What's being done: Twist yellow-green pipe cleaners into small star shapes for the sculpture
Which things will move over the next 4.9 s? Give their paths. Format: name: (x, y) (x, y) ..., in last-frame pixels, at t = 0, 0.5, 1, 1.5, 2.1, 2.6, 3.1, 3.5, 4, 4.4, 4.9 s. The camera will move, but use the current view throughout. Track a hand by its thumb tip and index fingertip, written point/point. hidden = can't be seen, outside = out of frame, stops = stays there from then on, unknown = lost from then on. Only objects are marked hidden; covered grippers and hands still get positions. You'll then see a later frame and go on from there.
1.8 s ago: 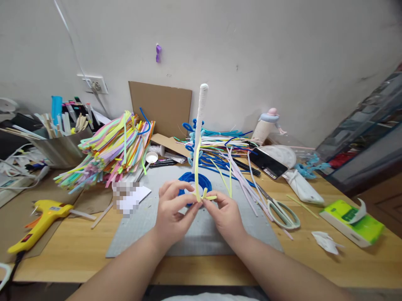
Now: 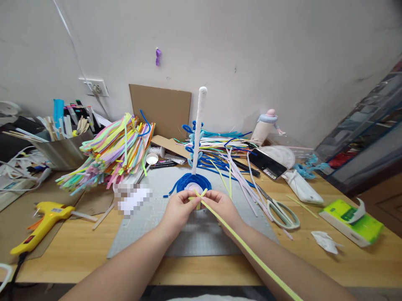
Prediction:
yellow-green pipe cleaner star with long tail: (200, 198) (195, 192) (196, 193) (196, 194) (201, 197) (201, 196) (204, 200) (202, 201) (204, 202) (206, 200) (204, 196)
left hand: (204, 198)/(201, 199) (196, 189)/(198, 192) (198, 191)/(199, 194) (197, 191)/(199, 194) (200, 195)/(204, 196) (202, 198)/(198, 195) (204, 203)/(202, 200) (203, 203)/(200, 199) (199, 195)/(199, 197) (203, 215)/(206, 210) (201, 194)/(202, 195)
right hand: (200, 198)/(200, 201) (200, 201)/(203, 194) (202, 200)/(202, 199) (202, 201)/(202, 204) (205, 195)/(206, 197) (207, 199)/(207, 198) (207, 204)/(205, 203) (205, 206)/(204, 206) (208, 203)/(208, 207) (208, 200)/(207, 204) (204, 194)/(203, 198)

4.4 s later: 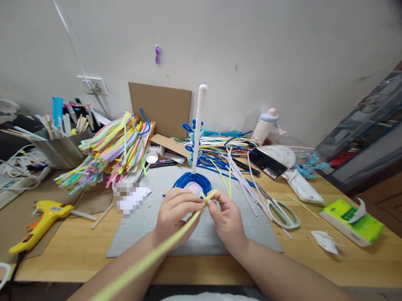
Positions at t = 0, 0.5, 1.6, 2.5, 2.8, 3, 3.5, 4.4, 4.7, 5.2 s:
left hand: (202, 214)/(205, 210) (200, 194)/(201, 194) (201, 195)/(198, 198) (200, 195)/(202, 197) (201, 195)/(203, 199) (199, 194)/(199, 196) (202, 200)/(206, 198) (192, 210)/(201, 210) (193, 195)/(193, 193) (199, 196)/(200, 197)
right hand: (208, 199)/(206, 203) (203, 193)/(203, 198) (203, 199)/(203, 202) (206, 195)/(205, 200) (203, 193)/(204, 197) (203, 192)/(204, 195) (205, 193)/(204, 196) (206, 201)/(204, 201) (209, 200)/(208, 199) (206, 201)/(204, 201)

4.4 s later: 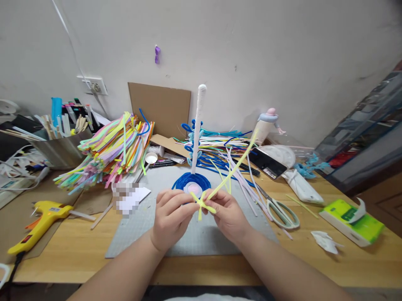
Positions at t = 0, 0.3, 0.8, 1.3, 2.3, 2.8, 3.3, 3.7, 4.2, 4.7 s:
left hand: (192, 210)/(201, 210) (192, 196)/(193, 193) (199, 196)/(199, 197) (200, 196)/(195, 196) (201, 209)/(201, 209) (201, 197)/(199, 199) (202, 200)/(204, 202) (203, 205)/(205, 207) (200, 201)/(205, 202) (202, 205)/(201, 207)
right hand: (205, 201)/(203, 201) (209, 200)/(207, 199) (205, 201)/(204, 201) (202, 202)/(199, 202) (202, 207)/(205, 207) (202, 197)/(204, 200) (204, 195)/(204, 197) (203, 195)/(206, 193) (206, 199)/(201, 199) (207, 205)/(203, 204)

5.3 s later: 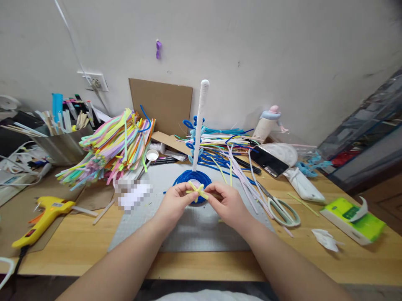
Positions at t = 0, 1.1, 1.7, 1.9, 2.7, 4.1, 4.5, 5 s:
yellow-green pipe cleaner star with long tail: (199, 192) (202, 198) (201, 196) (200, 194) (200, 192) (200, 202) (199, 202) (200, 196)
left hand: (202, 193)/(200, 193) (203, 202)/(206, 203) (203, 198)/(200, 202) (202, 196)/(199, 199) (202, 195)/(199, 195) (203, 198)/(201, 204) (204, 200)/(200, 204) (202, 197)/(202, 199)
right hand: (206, 195)/(204, 196) (208, 198)/(205, 200) (211, 197)/(202, 197) (207, 199)/(202, 198) (203, 195)/(203, 195) (206, 200)/(200, 201) (205, 203)/(202, 205) (206, 197)/(203, 198)

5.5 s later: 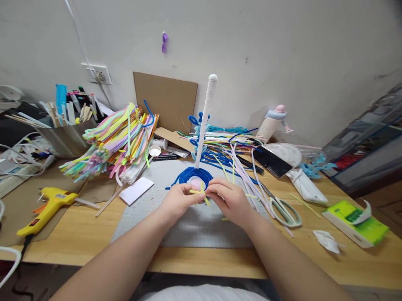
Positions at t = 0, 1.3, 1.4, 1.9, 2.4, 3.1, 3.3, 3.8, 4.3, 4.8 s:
yellow-green pipe cleaner star with long tail: (203, 193) (203, 190) (205, 191) (208, 193) (208, 200) (204, 191) (205, 191) (201, 189) (202, 189) (206, 200)
left hand: (208, 196)/(205, 199) (207, 192)/(205, 197) (205, 189)/(206, 198) (210, 195)/(207, 192) (211, 198)/(206, 201) (205, 191)/(206, 188) (208, 194)/(206, 191) (205, 190)/(201, 191) (205, 189)/(202, 190) (211, 203)/(208, 204)
right hand: (211, 193)/(205, 195) (204, 193)/(204, 191) (205, 192)/(205, 191) (209, 194)/(211, 199) (208, 201)/(210, 204) (206, 194)/(205, 190) (204, 194)/(207, 193) (206, 192)/(206, 193) (211, 194)/(208, 197) (212, 199)/(210, 202)

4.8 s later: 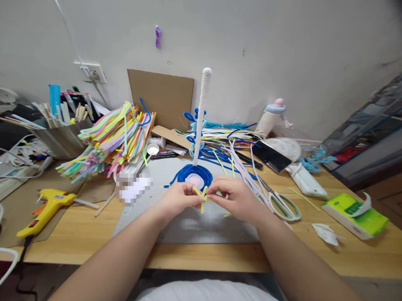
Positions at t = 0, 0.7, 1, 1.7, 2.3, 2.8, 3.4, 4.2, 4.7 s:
yellow-green pipe cleaner star with long tail: (203, 197) (200, 194) (200, 192) (201, 189) (201, 188) (200, 187) (198, 188) (200, 191) (201, 194)
left hand: (208, 200)/(205, 201) (201, 194)/(204, 192) (201, 193)/(201, 194) (203, 191)/(197, 192) (202, 188)/(202, 190) (201, 187)/(201, 186) (203, 189)/(200, 189) (202, 191)/(202, 191) (203, 197)/(198, 198)
right hand: (209, 196)/(206, 199) (207, 198)/(201, 193) (205, 194)/(204, 195) (204, 190)/(204, 191) (205, 189)/(203, 189) (203, 188)/(205, 189) (204, 196)/(199, 197) (205, 193)/(202, 190) (206, 195)/(203, 198)

